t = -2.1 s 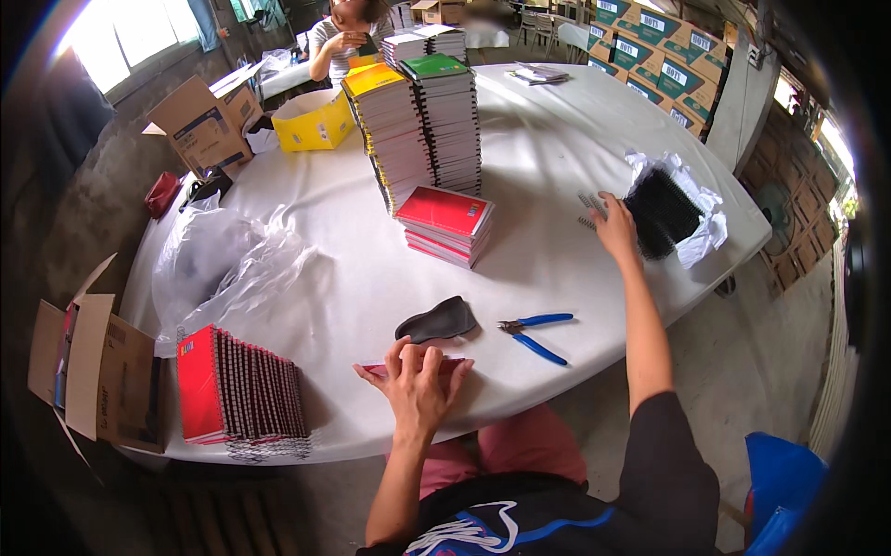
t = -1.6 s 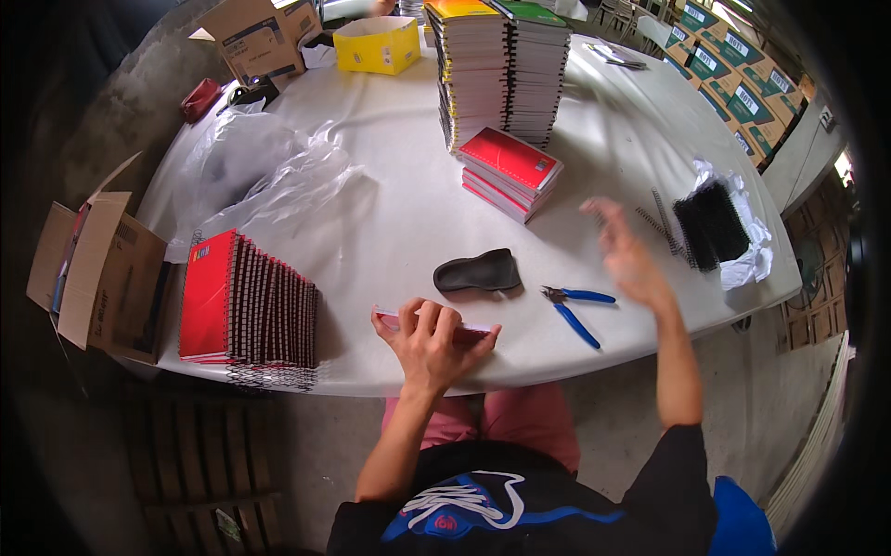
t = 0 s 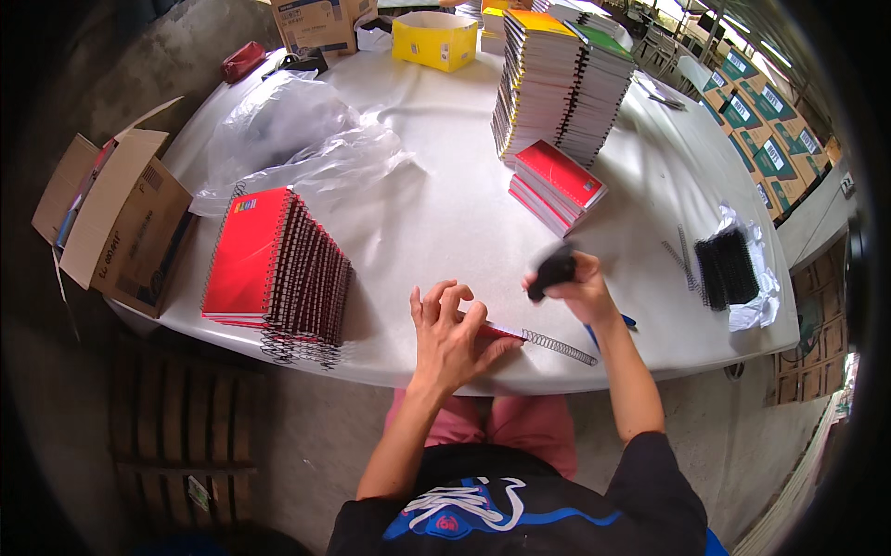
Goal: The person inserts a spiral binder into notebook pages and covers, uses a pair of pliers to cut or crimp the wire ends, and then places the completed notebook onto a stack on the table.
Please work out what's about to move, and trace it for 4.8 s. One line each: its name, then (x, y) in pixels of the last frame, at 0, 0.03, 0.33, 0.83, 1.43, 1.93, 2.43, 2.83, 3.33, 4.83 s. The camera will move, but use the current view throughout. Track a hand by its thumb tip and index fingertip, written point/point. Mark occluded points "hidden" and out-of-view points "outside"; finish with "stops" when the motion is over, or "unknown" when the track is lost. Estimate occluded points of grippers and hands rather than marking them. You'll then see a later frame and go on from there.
red notebook: (476, 327) (477, 326) (479, 330) (482, 327) (480, 330) (483, 319) (481, 301) (482, 297) (440, 330) (244, 251)
black rubber pad: (553, 271) (569, 288) (526, 306) (532, 301) (489, 286) (502, 277) stops
blue-handled pliers: (610, 327) (610, 327) (610, 327) (610, 327) (610, 327) (593, 322) (514, 341) (506, 363) (606, 321) (606, 321)
black spiral coil: (560, 346) (560, 346) (566, 340) (533, 338) (499, 324) (495, 302) (491, 296) (493, 288) (445, 304) (216, 239)
left hand: (515, 342)/(478, 321) (514, 342)/(477, 322) (516, 343)/(475, 324) (500, 335)/(458, 303) (493, 340)/(437, 290) (455, 305)/(432, 282) (476, 315)/(425, 276) (471, 320)/(421, 293) (369, 364)/(319, 341) (481, 332)/(470, 305)
right hand: (545, 300)/(533, 282) (548, 309)/(538, 294) (539, 311)/(522, 302) (524, 306)/(507, 291) (499, 295)/(474, 280) (586, 340)/(606, 298) (499, 360)/(499, 322) (521, 369)/(505, 345) (523, 303)/(527, 227) (589, 184)/(604, 168)

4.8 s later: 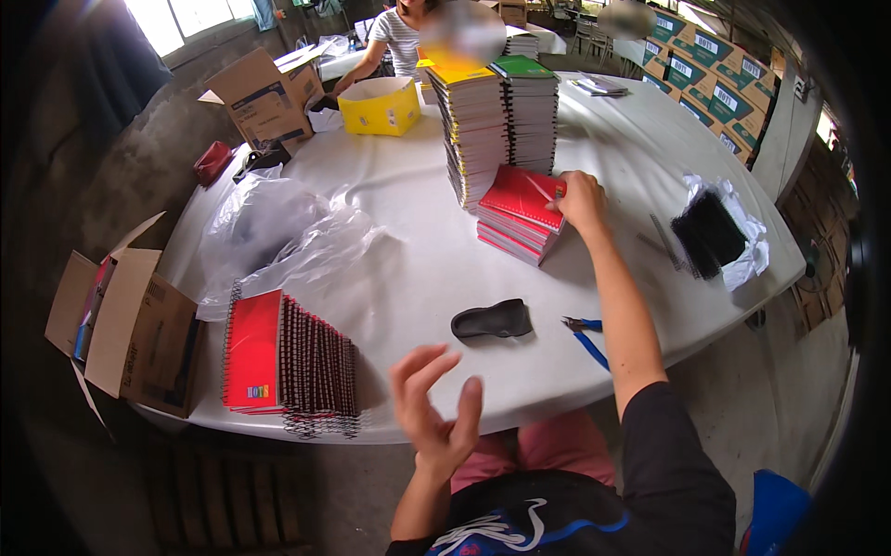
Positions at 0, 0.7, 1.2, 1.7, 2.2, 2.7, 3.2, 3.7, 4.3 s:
red notebook: (526, 195) (444, 376) (456, 379) (457, 377) (445, 385) (455, 375) (460, 373) (469, 375) (469, 384)
black rubber pad: (491, 321) (491, 321) (491, 321) (491, 321) (491, 321) (491, 321) (491, 321) (491, 321) (516, 352)
black spiral coil: hidden hidden (582, 293) (519, 351) (488, 358) (521, 356) (511, 369) (520, 369) (538, 369)
black spiral coil: hidden hidden (593, 260) (525, 288) stops
left hand: (468, 377)/(452, 358) (452, 382)/(451, 371) (499, 364)/(464, 372) (504, 368)/(474, 371) (490, 371)/(457, 378) (498, 367)/(470, 370) (509, 368)/(471, 367) (501, 377)/(473, 363) (506, 382)/(469, 380)
right hand: (551, 207)/(561, 187) (662, 246)/(662, 231) (594, 264)/(592, 248) (542, 345)/(524, 326) (495, 365)/(482, 344) (516, 364)/(506, 348) (512, 366)/(496, 359) (524, 373)/(515, 367) (520, 361)/(507, 361)

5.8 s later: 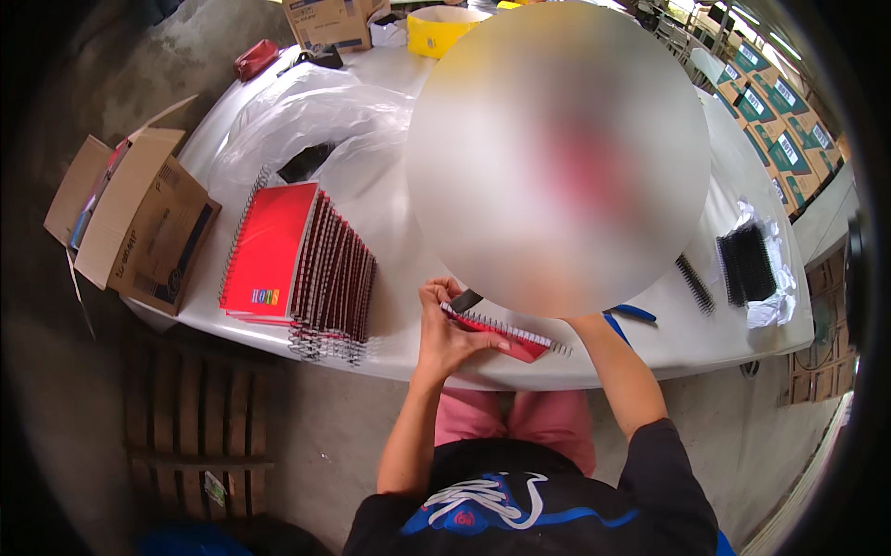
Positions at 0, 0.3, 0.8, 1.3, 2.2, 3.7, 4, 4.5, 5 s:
red notebook: (497, 335) (488, 324) hidden hidden (356, 118) (259, 249) stops
black rubber pad: (466, 300) hidden hidden hidden (496, 270) stops
black spiral coil: (507, 329) (465, 310) hidden hidden hidden (291, 255) stops
left hand: (511, 339)/(446, 296) (466, 312)/(442, 302) (496, 315)/(425, 273) (479, 314)/(414, 281) (239, 279)/(221, 256) (476, 303)/(439, 260) (452, 303)/(452, 286) (519, 332)/(490, 325) (529, 331)/(497, 318)
right hand: (510, 294)/(493, 282) (581, 314)/(599, 264) (536, 370)/(539, 332) (542, 351)/(535, 325) (310, 56)/(292, 32) (581, 206)/(611, 204) (563, 257)/(570, 230) (560, 304)/(544, 277) (543, 329)/(536, 314)

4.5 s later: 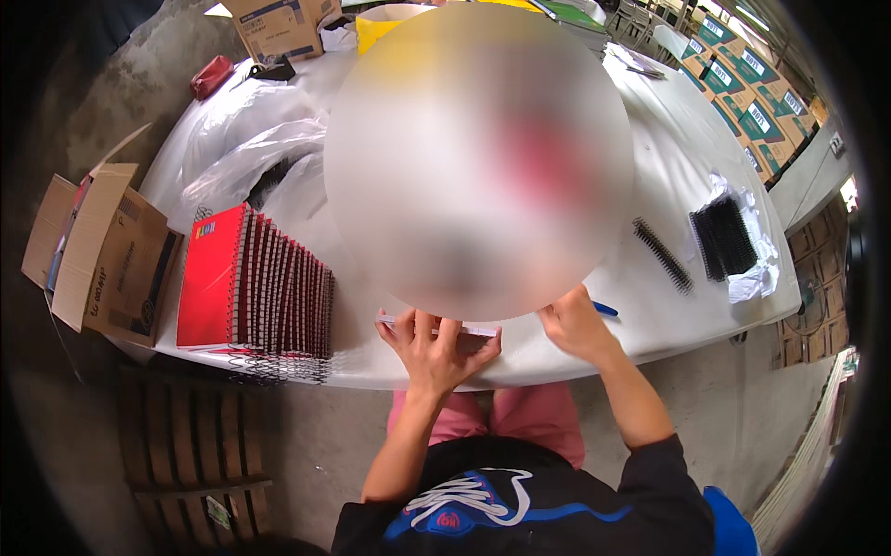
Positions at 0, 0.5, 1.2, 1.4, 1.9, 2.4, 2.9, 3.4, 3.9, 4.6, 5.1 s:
red notebook: (440, 328) (444, 318) (453, 318) (450, 322) (456, 334) (459, 333) (460, 329) (463, 330) (462, 308) (446, 294) (429, 314)
black rubber pad: (457, 271) (457, 271) (457, 271) (457, 271) (522, 343) (489, 296) (509, 318) (445, 303) (494, 254) stops
blue-handled pliers: (601, 310) (601, 310) (601, 310) (601, 310) (601, 310) (601, 310) (601, 310) (601, 310) (583, 325) (480, 381) (589, 318)
black spiral coil: hidden (521, 317) (532, 324) (533, 346) (546, 349) (523, 341) (500, 334) (482, 330) (464, 293) (462, 284) (414, 293)
left hand: (489, 332)/(457, 327) (499, 330)/(464, 319) (496, 328)/(465, 307) (496, 335)/(460, 315) (490, 344)/(451, 329) (491, 345)/(451, 323) (484, 336)/(409, 294) (482, 338)/(409, 297) (442, 309)/(404, 282) (445, 323)/(399, 309) (406, 332)/(334, 302)
right hand: (528, 299)/(508, 273) (512, 327)/(503, 312) (518, 325)/(509, 299) (510, 304)/(497, 287) (520, 332)/(507, 325) (513, 286)/(493, 276) (493, 315)/(482, 306) (471, 304)/(453, 293) (578, 341)/(589, 307) (495, 372)/(481, 341) (535, 312)/(540, 259)

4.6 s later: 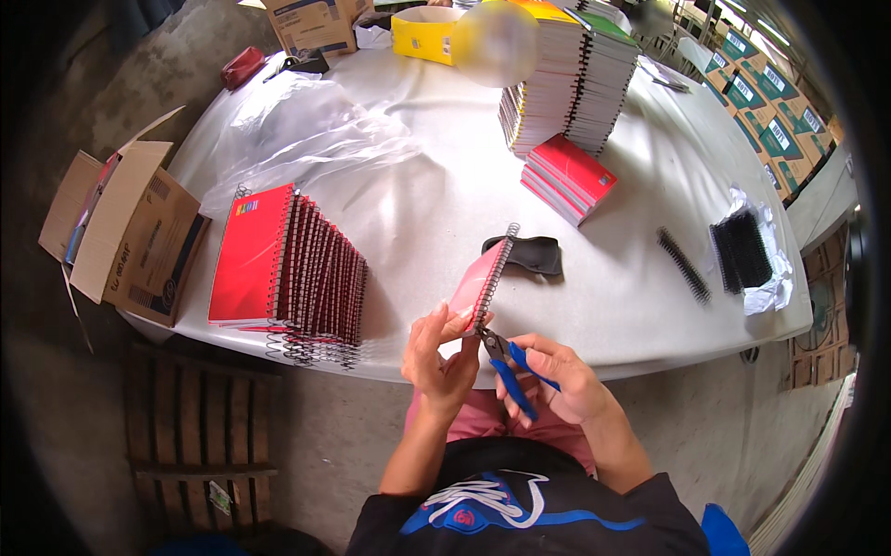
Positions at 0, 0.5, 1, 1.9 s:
red notebook: (477, 288) (466, 301) (201, 246) (235, 255)
blue-handled pliers: (512, 367) (611, 313) stops
black spiral coil: (494, 278) (455, 280) (156, 252) (202, 252)
left hand: (473, 317)/(434, 299) (441, 320)/(373, 289) (199, 337)/(170, 313) (341, 355)/(282, 336)
right hand: (521, 363)/(508, 335) (558, 310)/(564, 260) (245, 168)/(257, 141) (581, 182)/(605, 159)

